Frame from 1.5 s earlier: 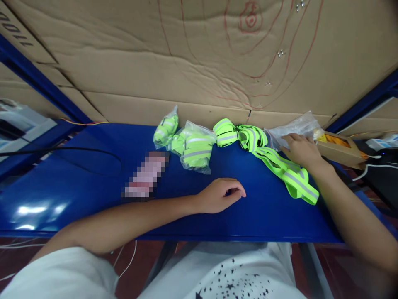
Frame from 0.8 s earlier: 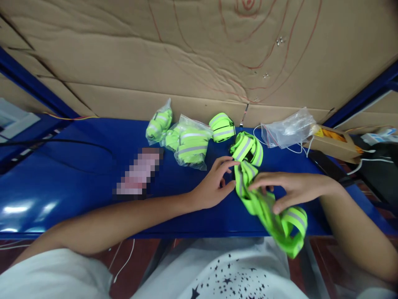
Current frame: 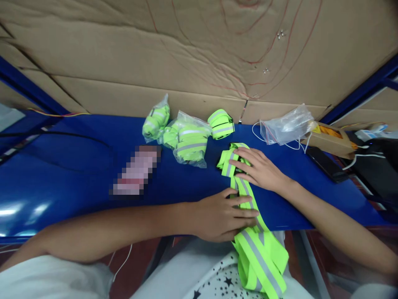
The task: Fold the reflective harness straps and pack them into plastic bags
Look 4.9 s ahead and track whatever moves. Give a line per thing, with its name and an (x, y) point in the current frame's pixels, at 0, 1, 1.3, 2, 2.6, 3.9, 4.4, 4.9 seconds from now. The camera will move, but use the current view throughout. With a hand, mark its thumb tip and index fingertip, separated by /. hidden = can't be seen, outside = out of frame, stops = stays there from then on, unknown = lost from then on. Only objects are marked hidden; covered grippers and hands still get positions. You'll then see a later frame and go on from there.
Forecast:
neon green reflective harness: (249, 212) (252, 209) (245, 208) (246, 210) (244, 208) hidden (229, 167) (228, 178)
left hand: (244, 237)/(260, 230) (245, 204)/(247, 197) (240, 190)/(244, 185) (234, 178)/(247, 167) (233, 175)/(236, 165) unknown
right hand: (238, 177)/(229, 162) (265, 168)/(255, 152) (249, 163)/(246, 153) (254, 167)/(252, 169) (238, 179)/(235, 155) unknown

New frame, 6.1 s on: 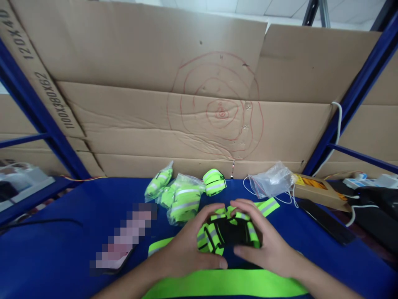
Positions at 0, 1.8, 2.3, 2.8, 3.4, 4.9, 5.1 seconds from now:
neon green reflective harness: (227, 237) (217, 269) (214, 275) (224, 263) (222, 252) (232, 258) (231, 257)
left hand: (227, 274)/(220, 205) (233, 265)/(232, 230) unknown
right hand: (241, 247)/(232, 204) (226, 253)/(219, 229) (245, 267)/(229, 248) unknown

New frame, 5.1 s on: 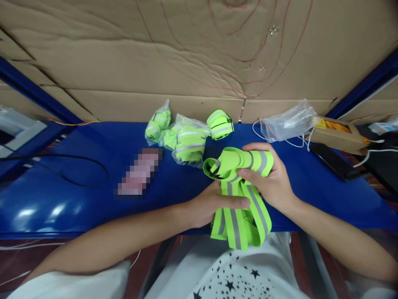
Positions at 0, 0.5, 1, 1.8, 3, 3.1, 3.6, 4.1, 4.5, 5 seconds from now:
neon green reflective harness: (241, 189) (244, 187) (246, 189) (239, 186) (259, 168) (259, 164) (255, 161) (264, 148) (278, 139) (261, 159)
left hand: (253, 206)/(255, 191) (265, 209)/(263, 189) (253, 208)/(257, 216) (245, 188)/(254, 177) (244, 207)/(253, 186) (231, 170)/(244, 177) (244, 215)/(255, 212) (231, 158)/(237, 177) (243, 186)/(243, 166) (230, 167)/(231, 143)
right hand: (236, 173)/(242, 153) (238, 179)/(252, 158) (259, 184)/(245, 177) (246, 172)/(234, 155) (275, 162)/(283, 139) (284, 141)/(275, 134) (283, 127)/(274, 123) (302, 108)/(293, 105) (325, 99)/(318, 97) (292, 135)/(280, 129)

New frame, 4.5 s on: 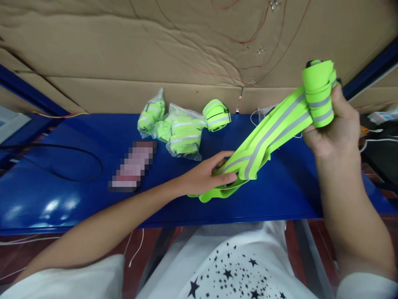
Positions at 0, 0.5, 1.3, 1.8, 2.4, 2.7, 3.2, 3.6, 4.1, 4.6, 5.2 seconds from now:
neon green reflective harness: (277, 129) (259, 150) (239, 190) (238, 171) (221, 183) (218, 184) (217, 180) (221, 182) (235, 178) (228, 176) (222, 172)
left hand: (240, 177)/(240, 158) (227, 158)/(228, 134) (237, 224)/(268, 220) (240, 207)/(255, 206) (235, 187)/(246, 175) (223, 176)/(246, 172) (232, 172)/(233, 162) (232, 181)/(241, 170) (223, 181)/(245, 180) (216, 173)/(238, 169) (230, 176)/(231, 163)
right hand: (329, 84)/(320, 82) (292, 123)/(280, 117) (255, 162)/(250, 153) (271, 130)/(259, 130) (242, 161)/(242, 142) (238, 174)/(227, 160) (245, 168)/(233, 141) (230, 167)/(229, 153) (250, 171)/(240, 152) (240, 170)/(226, 161) (232, 164)/(229, 140)

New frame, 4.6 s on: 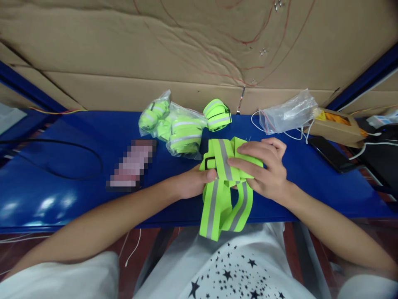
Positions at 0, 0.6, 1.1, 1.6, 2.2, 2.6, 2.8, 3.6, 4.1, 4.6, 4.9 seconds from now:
neon green reflective harness: (229, 177) (223, 173) (224, 179) (228, 177) (231, 176) (231, 170) (231, 166) (227, 164) (222, 158) (229, 167) (228, 164)
left hand: (218, 173)/(239, 169) (231, 177)/(232, 163) (235, 188)/(236, 175) (236, 184)/(237, 170) (239, 202)/(247, 188) (239, 198)/(228, 196) (240, 195)/(237, 192) unknown
right hand: (241, 171)/(228, 162) (233, 164)/(230, 141) (233, 164)/(226, 156) (233, 165)/(224, 149) (239, 160)/(228, 162) (238, 157)/(228, 154) (238, 153)/(231, 148) (235, 180)/(221, 166) (216, 190)/(212, 152) (231, 164)/(226, 145) (226, 166)/(226, 151)

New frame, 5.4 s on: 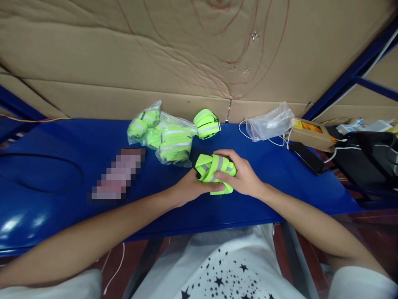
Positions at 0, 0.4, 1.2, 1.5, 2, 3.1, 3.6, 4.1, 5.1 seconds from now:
neon green reflective harness: (215, 173) (216, 168) (220, 171) (223, 178) (221, 181) (217, 166) (219, 172) (219, 172) (216, 165)
clear plastic bag: (270, 122) (272, 121) (230, 138) (226, 134) (224, 123) (219, 134) (218, 136) (214, 133) (200, 132)
left hand: (227, 187)/(223, 169) (225, 178)/(222, 162) (225, 184)/(223, 164) (227, 194)/(227, 171) (227, 191)/(227, 168) (220, 174)/(212, 157) (222, 176)/(214, 155) (224, 178)/(217, 158) (201, 143)/(211, 145)
right hand: (213, 176)/(213, 156) (251, 130)/(257, 123) (230, 156)/(227, 154) (228, 164)/(226, 162) (225, 177)/(216, 175) (218, 165)/(220, 151) (224, 159)/(220, 157) (225, 160)/(221, 159) (216, 169)/(218, 159)

